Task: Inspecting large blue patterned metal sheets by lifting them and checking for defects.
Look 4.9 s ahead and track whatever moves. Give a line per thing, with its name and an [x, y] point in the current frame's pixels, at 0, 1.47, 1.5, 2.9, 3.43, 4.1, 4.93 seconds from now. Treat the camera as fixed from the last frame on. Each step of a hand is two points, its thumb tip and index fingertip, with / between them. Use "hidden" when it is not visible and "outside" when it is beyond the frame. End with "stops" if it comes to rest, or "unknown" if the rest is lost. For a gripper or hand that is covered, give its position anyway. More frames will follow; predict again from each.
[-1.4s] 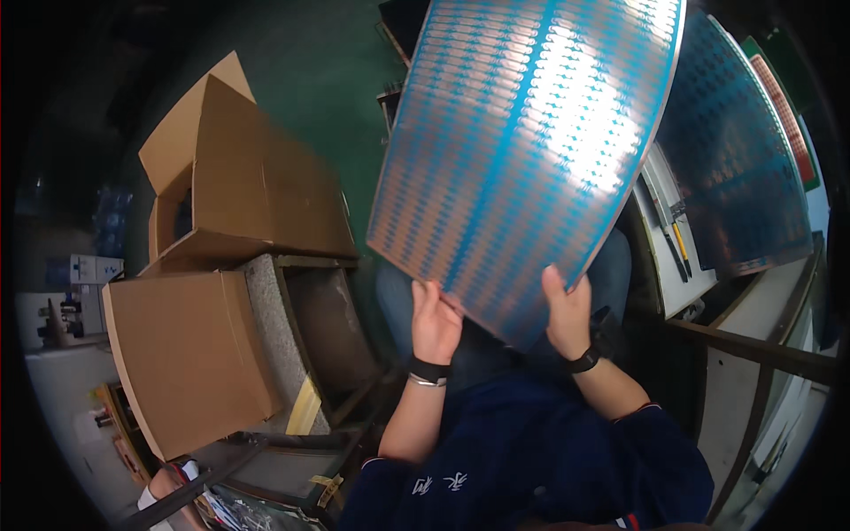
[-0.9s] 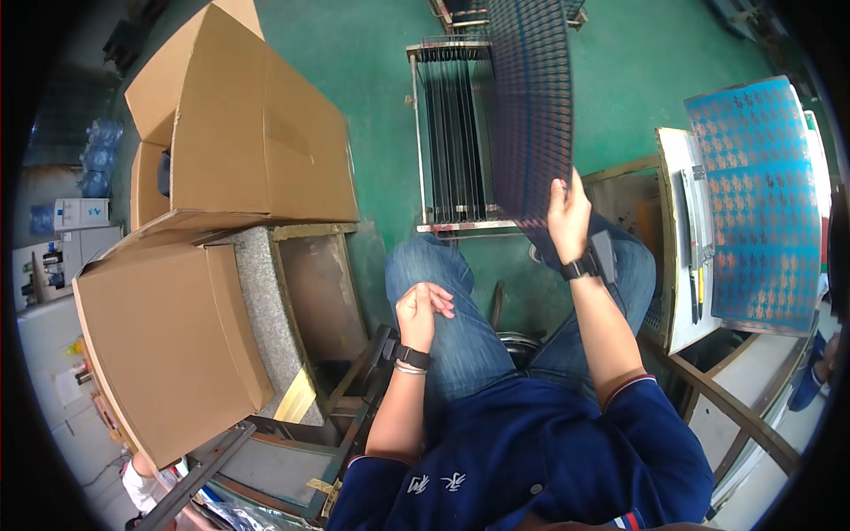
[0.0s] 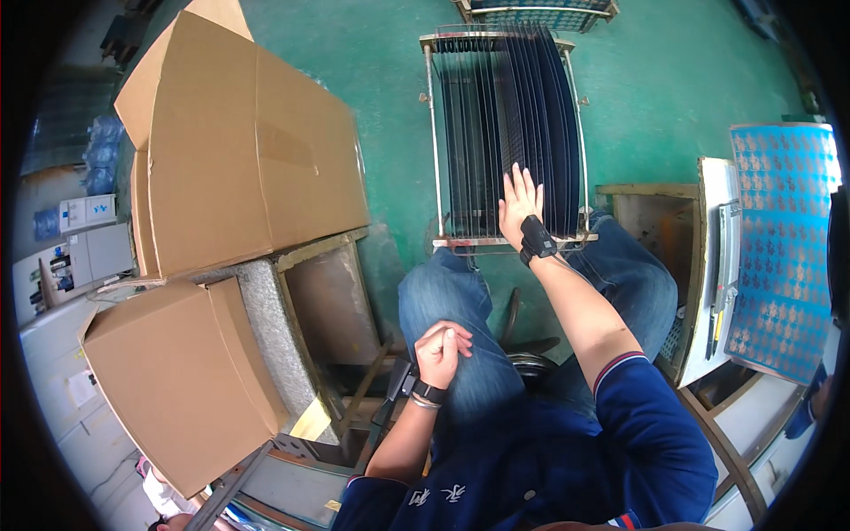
blue patterned metal sheet: hidden [586, 283] [590, 287] [561, 410] [560, 290] [558, 341] [552, 335]
left hand: [451, 327]/[463, 347] [448, 393]/[453, 362] [440, 393]/[445, 361] [330, 388]/[326, 362] [429, 421]/[442, 369] [441, 405]/[442, 363] [430, 403]/[429, 360]
right hand: [507, 199]/[510, 177] [712, 322]/[707, 291] [720, 324]/[717, 293] [740, 373]/[740, 338] [672, 360]/[669, 329] [689, 373]/[675, 346] [681, 364]/[667, 338]

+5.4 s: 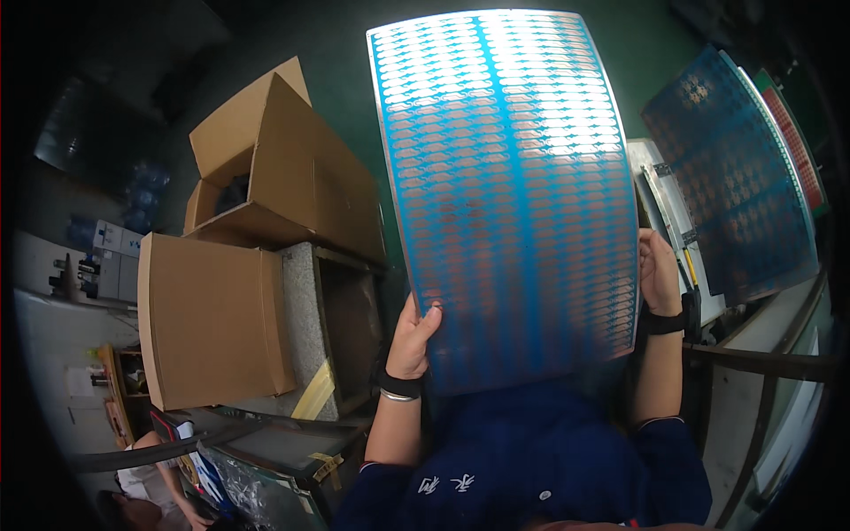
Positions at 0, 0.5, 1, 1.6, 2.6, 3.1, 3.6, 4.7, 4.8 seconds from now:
blue patterned metal sheet: [515, 192] [533, 164] [557, 234] [540, 194] [497, 155] [482, 161] [484, 169] hidden hidden
left hand: [437, 310]/[436, 281] [404, 245]/[404, 229] [428, 232]/[428, 218] [415, 252]/[411, 229] [436, 282]/[441, 286] [432, 283]/[438, 283] [433, 287]/[439, 286] [432, 255]/[445, 240] [433, 263]/[443, 247]
right hand: [655, 231]/[634, 234] [678, 210]/[669, 190] [660, 205]/[655, 188] [665, 225]/[655, 191] [527, 189]/[530, 179] [496, 183]/[498, 174] [482, 226]/[484, 202] [641, 247]/[623, 237] [641, 245]/[618, 234]

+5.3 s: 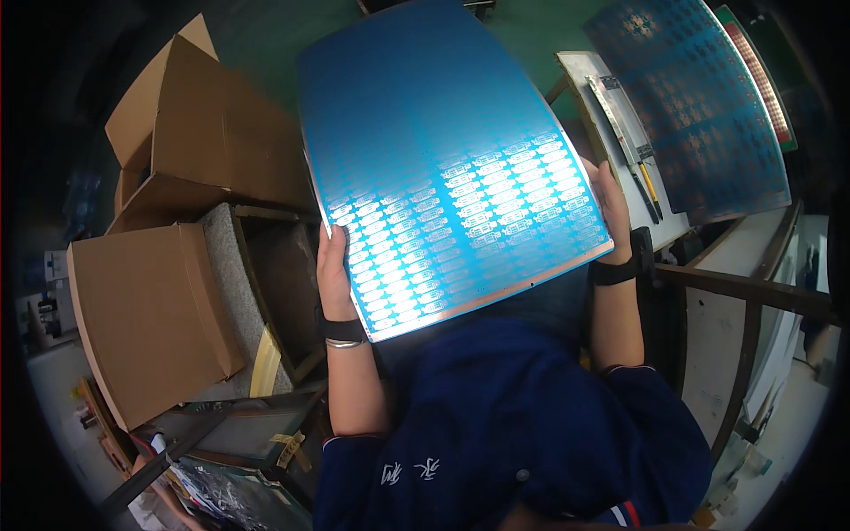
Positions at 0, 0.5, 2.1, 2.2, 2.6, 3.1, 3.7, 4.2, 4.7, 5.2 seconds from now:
blue patterned metal sheet: [436, 162] [438, 124] [459, 120] [458, 117] [452, 99] [430, 111] [425, 52] [415, 83] [409, 94] hidden
left hand: [339, 226]/[350, 199] [343, 235]/[347, 205] [326, 192]/[323, 156] [329, 195]/[325, 159] [329, 200]/[324, 177] [322, 188]/[316, 172] [349, 206]/[355, 198] [343, 216]/[348, 208] stops
right hand: [604, 162]/[560, 154] [595, 162]/[570, 164] [613, 125]/[606, 95] [613, 126]/[607, 96] [611, 135]/[606, 105] [590, 186]/[562, 166] [473, 105]/[473, 87] [443, 114]/[443, 97] [408, 156]/[408, 134] [418, 131]/[425, 128]

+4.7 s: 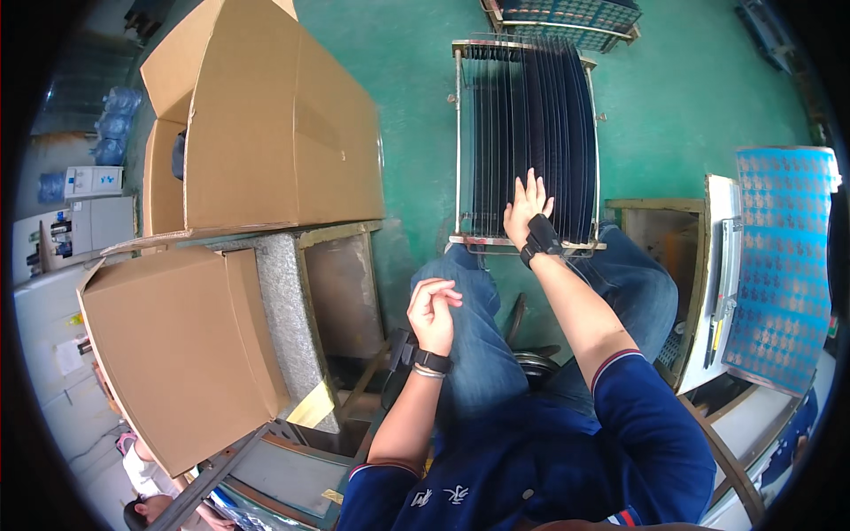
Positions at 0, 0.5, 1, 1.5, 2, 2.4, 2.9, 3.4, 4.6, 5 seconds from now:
blue patterned metal sheet: hidden [526, 125] [621, 244] [599, 308] [613, 314] [673, 307] [636, 310] [599, 354] [484, 358] [453, 366]
left hand: [441, 291]/[451, 284] [439, 287]/[451, 282] [458, 285]/[478, 258] [472, 349]/[478, 312] [471, 387]/[475, 344] [369, 390]/[413, 351] [409, 360]/[410, 323] [343, 381]/[342, 370] [380, 475]/[367, 453] [373, 516]/[363, 493]
right hand: [512, 206]/[520, 180] [544, 204]/[548, 196] [710, 341]/[696, 316] [701, 372]/[686, 340] [705, 343]/[686, 331] [718, 335]/[716, 327] [759, 363]/[766, 338] [745, 361]/[755, 343] [660, 221]/[642, 198] [590, 207]/[563, 187]

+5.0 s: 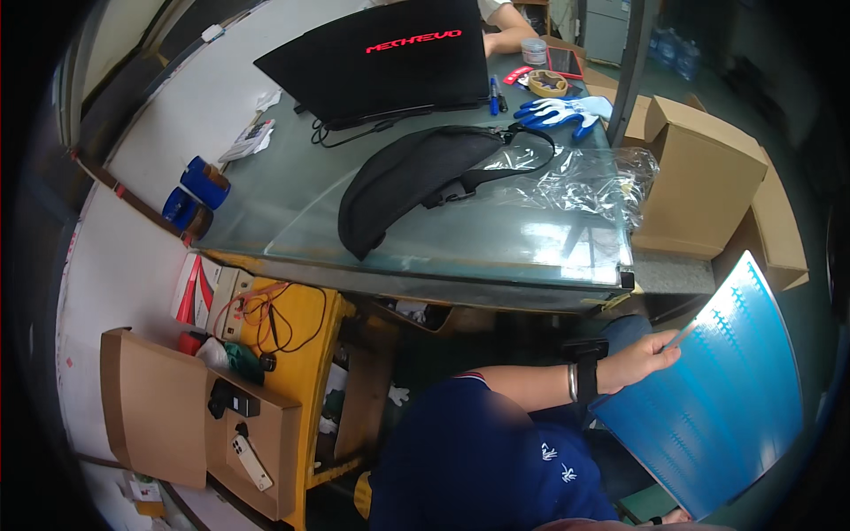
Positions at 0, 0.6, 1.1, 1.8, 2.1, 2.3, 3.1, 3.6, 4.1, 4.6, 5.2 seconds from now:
blue patterned metal sheet: [717, 398] [717, 382] [723, 381] [707, 403] [699, 394] [697, 383] [677, 448] [710, 412] [703, 413] [739, 385] [757, 488]
left hand: [681, 351]/[694, 346] [663, 375]/[678, 355] [664, 382]/[681, 359] [666, 394]/[674, 381] [660, 373]/[666, 364] [658, 340]/[666, 334] [664, 346]/[680, 349] [648, 351]/[663, 338] [652, 348]/[659, 348] [686, 347]/[695, 345] [647, 399]/[649, 405]
right hand: [718, 454]/[722, 440] [726, 417]/[725, 403] [726, 419]/[725, 407] [709, 480]/[709, 469] [705, 490]/[705, 480] [713, 506]/[714, 495] outside/[724, 526] unknown

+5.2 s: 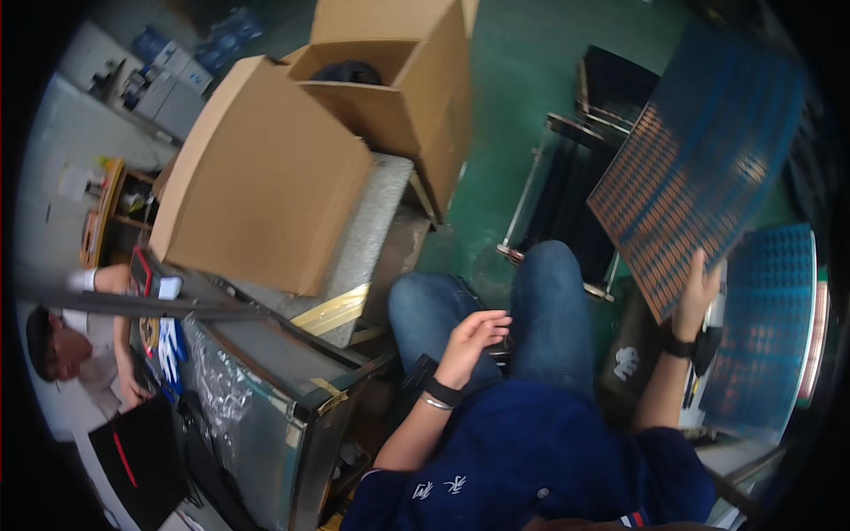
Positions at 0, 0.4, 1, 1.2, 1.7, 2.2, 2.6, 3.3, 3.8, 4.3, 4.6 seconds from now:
blue patterned metal sheet: [704, 166] [642, 168] [601, 184] [592, 177] hidden hidden hidden hidden hidden hidden hidden
blue patterned metal sheet: hidden hidden hidden hidden hidden [582, 193] [621, 158] [556, 233] [557, 256] [571, 334] [571, 306]
left hand: [491, 322]/[502, 314] [459, 332]/[467, 326] [462, 326]/[469, 323] [460, 325]/[467, 321] [456, 333]/[464, 330] [460, 338]/[468, 332] [516, 313]/[525, 298] [429, 325]/[425, 306] [375, 318]/[381, 304] [398, 324]/[392, 312] [423, 332]/[409, 301]
right hand: [699, 252]/[702, 237] [644, 230]/[647, 221] [598, 223]/[613, 203] [588, 211]/[601, 188] [544, 237]/[558, 220] [574, 223]/[577, 229] [681, 254]/[671, 242] [697, 253]/[689, 235] [722, 281]/[714, 259] [734, 262]/[731, 249] [714, 249]/[699, 239]

